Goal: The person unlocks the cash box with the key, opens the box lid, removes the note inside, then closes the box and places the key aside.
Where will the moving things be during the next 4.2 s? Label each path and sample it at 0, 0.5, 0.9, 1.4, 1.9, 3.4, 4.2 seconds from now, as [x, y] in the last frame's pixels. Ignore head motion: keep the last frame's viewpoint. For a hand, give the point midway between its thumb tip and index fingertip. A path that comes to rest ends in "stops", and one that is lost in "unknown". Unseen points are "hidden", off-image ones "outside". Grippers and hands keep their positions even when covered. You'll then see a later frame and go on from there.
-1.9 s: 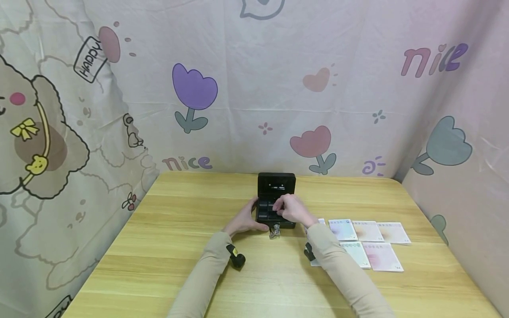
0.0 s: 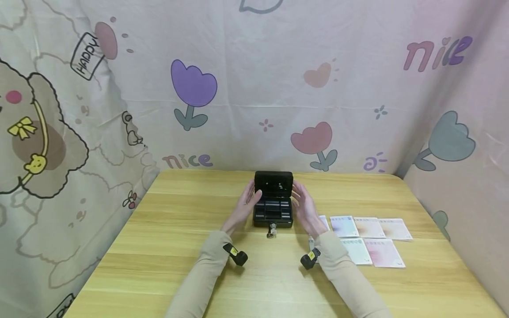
left hand: [252, 186] [246, 186] [246, 193] [246, 203] [245, 205] [255, 203] [254, 203]
right hand: [293, 183] [294, 188] [296, 194] [294, 202] [293, 205] [280, 228] [272, 229]

